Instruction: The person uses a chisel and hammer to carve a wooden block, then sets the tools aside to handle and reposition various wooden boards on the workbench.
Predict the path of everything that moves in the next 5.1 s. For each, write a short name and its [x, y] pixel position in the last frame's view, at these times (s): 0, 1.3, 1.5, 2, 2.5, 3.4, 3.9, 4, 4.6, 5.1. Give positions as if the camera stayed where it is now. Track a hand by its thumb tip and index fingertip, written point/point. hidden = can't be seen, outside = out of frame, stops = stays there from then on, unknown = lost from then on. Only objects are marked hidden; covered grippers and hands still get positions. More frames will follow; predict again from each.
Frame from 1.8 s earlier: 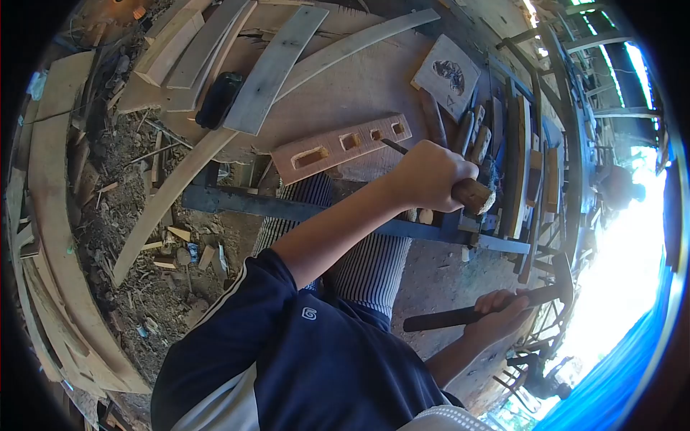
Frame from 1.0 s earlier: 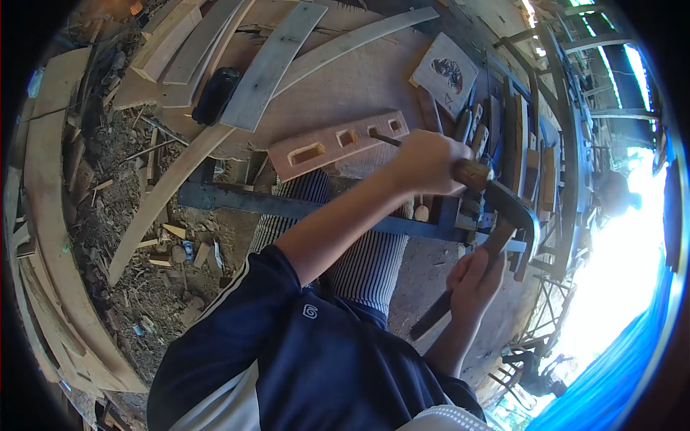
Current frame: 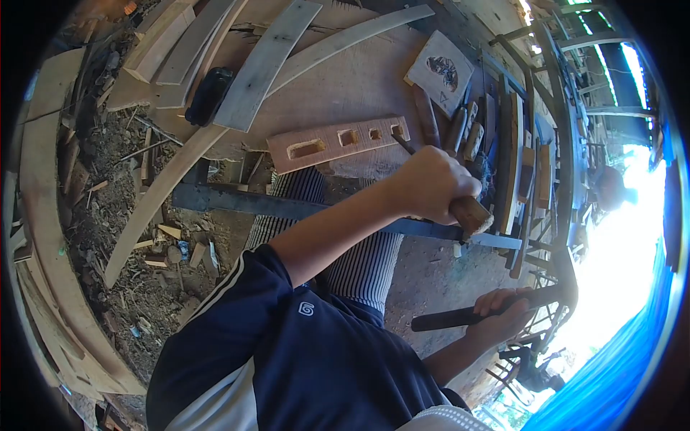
wooden-handled chisel: [457, 203] [456, 193] [456, 194] [453, 178] [438, 221] [368, 102] [286, 156] [291, 152] [455, 148] [302, 154]
claw hammer: [505, 306] [525, 316] [536, 325] [494, 296] [498, 315] [486, 314] [485, 317] [483, 320] [485, 321] [477, 316]
wooden block with four mortise holes: [335, 143] [335, 143] [335, 143] [335, 143] [335, 143] [352, 136] [342, 142] [354, 145] [447, 196] [380, 154]
left hand: [457, 212]/[462, 199] [452, 201]/[457, 188] [453, 200]/[458, 188] [452, 187]/[453, 174] [440, 218]/[445, 212] [377, 134]/[361, 113] [290, 188]/[274, 137] [300, 196]/[287, 144] [445, 236]/[450, 136] [341, 192]/[323, 141]
right hand: [531, 302]/[520, 288] [552, 323]/[537, 301] [562, 339]/[536, 321] [500, 280]/[489, 278] [520, 308]/[511, 301] [505, 304]/[497, 302] [501, 310]/[492, 308] [499, 312]/[490, 310] [501, 312]/[492, 311] [493, 307]/[484, 308]

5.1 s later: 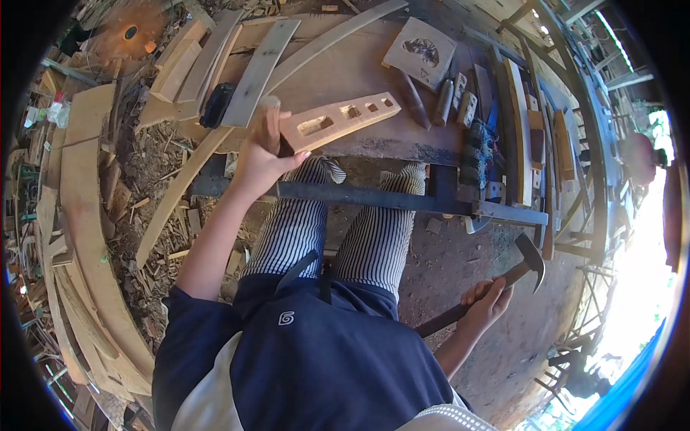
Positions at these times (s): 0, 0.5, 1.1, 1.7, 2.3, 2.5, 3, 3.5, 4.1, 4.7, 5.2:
wooden-handled chisel: [270, 127] [284, 125] [294, 99] [308, 100] [282, 69] [274, 49] [294, 51] [306, 52] [311, 59] [322, 63] [340, 65]
claw hammer: [487, 291] [475, 267] [479, 283] [477, 298] [475, 298] [470, 291] [456, 271] [453, 266] [456, 253] [463, 169] [395, 66]
left hand: [307, 155]/[287, 115] [292, 143]/[285, 109] [307, 113]/[293, 98] [315, 123]/[301, 104] [300, 85]/[291, 89] [298, 61]/[288, 70] [318, 48]/[313, 50] [327, 57]/[318, 62] [327, 67]/[319, 68] [335, 76]/[333, 60] [351, 80]/[353, 62]
right hand: [505, 278]/[496, 281] [489, 254]/[481, 258] [491, 272]/[485, 273] [489, 287]/[480, 291] [484, 288]/[478, 290] unknown

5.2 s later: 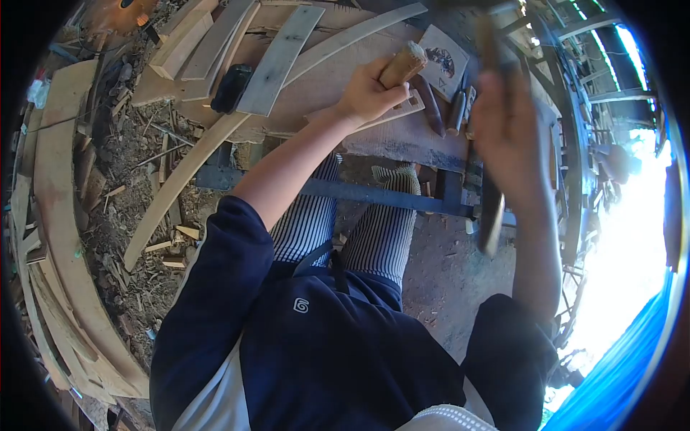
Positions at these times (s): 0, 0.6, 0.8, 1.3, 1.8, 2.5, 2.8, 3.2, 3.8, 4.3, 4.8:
wooden-handled chisel: [397, 71] [452, 131] [447, 118] [433, 90] [439, 107] [432, 111] [431, 109] [428, 111] [419, 106] [409, 102] [428, 122]
claw hammer: [494, 108] [539, 240] [531, 228] [551, 193] [542, 187] [482, 167] [469, 152] [513, 173] [495, 164] [479, 143] [481, 189]
left hand: [407, 89]/[408, 71] [448, 141]/[448, 126] [453, 123]/[446, 112] [441, 93]/[431, 89] [443, 108]/[435, 103] [433, 120]/[426, 110] [433, 118]/[426, 109] [430, 116]/[421, 110] [418, 111]/[411, 107] [409, 105]/[400, 100] [425, 125]/[421, 116]
right hand: [482, 78]/[489, 81] [559, 209]/[543, 207] [549, 203]/[533, 199] [572, 187]/[558, 186] [512, 151]/[499, 160] [494, 148]/[485, 157] [471, 145]/[463, 157] [514, 148]/[497, 156] [512, 146]/[497, 144] [475, 130]/[467, 138] [495, 155]/[486, 160]

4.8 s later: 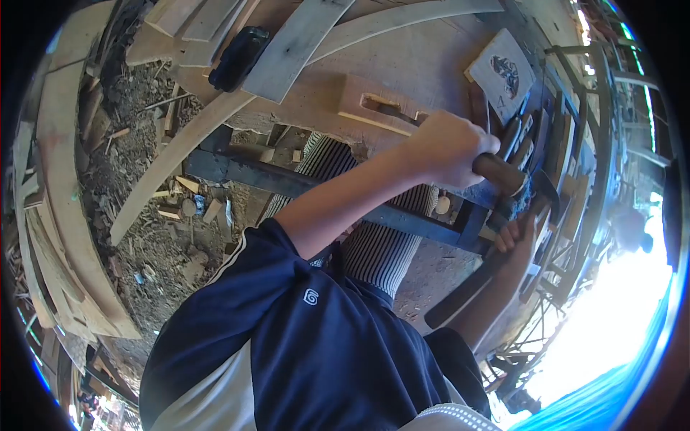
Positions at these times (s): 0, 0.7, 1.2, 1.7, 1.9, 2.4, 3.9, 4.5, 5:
wooden-handled chisel: [481, 165] [376, 67] [370, 63] [368, 166] [418, 230] [482, 259] [564, 224] stops
claw hammer: [507, 248] [465, 158] [461, 159] [465, 309] [482, 313] [544, 211] [521, 258] stops
wooden block with four mortise holes: [395, 111] [405, 116] [404, 116] [422, 170] [464, 209] [524, 226] [551, 193] stops
short wide grey board: [295, 45] [295, 45] [295, 45] [295, 45] [295, 45] [295, 45] [343, 18] [349, 13] [369, 23]
long curved wooden slat: [237, 99] [237, 99] [237, 99] [237, 99] [237, 99] [237, 99] [237, 99] [237, 99] [302, 56]
left hand: [476, 168]/[476, 155] [379, 115]/[351, 67] [371, 103]/[359, 64] [374, 188]/[354, 171] [425, 236]/[408, 228] [496, 257]/[487, 247] [329, 52]/outside [324, 46]/outside [328, 60]/[314, 13]
right hand: [535, 217]/[523, 217] [485, 113]/[474, 120] [486, 118]/[475, 122] [467, 300]/[481, 285] [487, 299]/[507, 288] [536, 212]/[541, 201] [537, 251]/[541, 245] [467, 304]/[473, 299] [457, 296]/[462, 290]

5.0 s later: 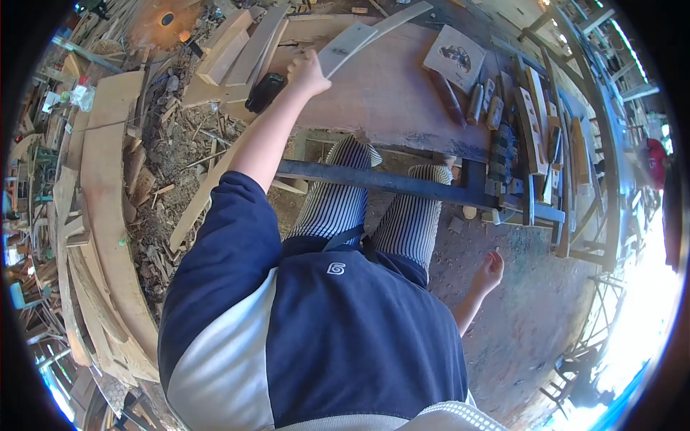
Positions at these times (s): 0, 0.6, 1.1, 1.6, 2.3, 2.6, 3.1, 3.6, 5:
short wide grey board: [339, 51] [360, 66] [428, 224] [449, 50] [373, 100] [381, 100] [383, 101] [384, 100] [389, 94]
long curved wooden slat: [307, 84] [308, 125] [457, 199] [552, 157] [559, 193] [559, 199] [564, 163] stops
small wooden sanding block: [557, 134] [557, 134] [557, 134] [557, 134] [557, 134] [557, 134] [557, 134] [559, 124] [534, 124]
left hand: [325, 84]/[308, 57] [335, 111]/[326, 71] [339, 193]/[426, 170] [438, 118]/[421, 52] [373, 109]/[354, 92] [388, 105]/[371, 77] [387, 106]/[375, 80] [388, 105]/[375, 79] [479, 129]/[489, 130]
right hand: [490, 259]/[493, 253] [485, 254]/[491, 248] [530, 243]/[556, 218] [537, 268]/[544, 270] [550, 228]/[552, 245] [565, 206]/[573, 221] [552, 150]/[557, 144] [564, 138]/[566, 131] [523, 155]/[550, 146]

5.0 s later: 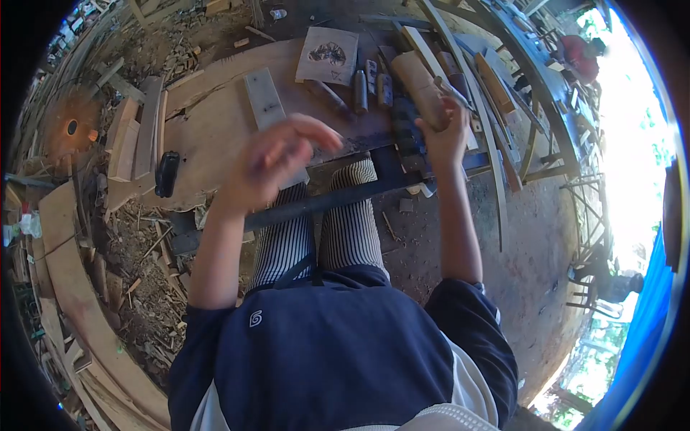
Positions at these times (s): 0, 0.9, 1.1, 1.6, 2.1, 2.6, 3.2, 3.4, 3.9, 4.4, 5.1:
short wide grey board: [270, 116] [270, 116] [270, 116] [270, 116] [270, 116] [270, 116] [270, 116] [270, 116] [270, 116] [270, 116] [266, 80]
small wooden sanding block: [418, 86] [372, 147] [373, 148] [373, 149] [286, 147] [268, 132] [251, 89] [268, 125] [260, 70] [269, 112] [257, 71]
left hand: [310, 147]/[332, 136] [428, 414]/[440, 389] outside/[444, 413] outside [280, 194]/[272, 173] [289, 145]/[274, 124] [276, 89]/[261, 72] [282, 130]/[267, 109] [266, 72]/[257, 56] [274, 117]/[262, 96] [265, 73]/[255, 57]
right hand: [420, 123]/[443, 100] [373, 166]/[391, 153] [374, 166]/[391, 153] [373, 168]/[389, 155] [304, 179]/[307, 153] [286, 177]/[282, 148] [262, 128]/[267, 100] [275, 176]/[278, 146] [256, 106]/[262, 85] [269, 160]/[273, 131] [255, 109]/[260, 87]

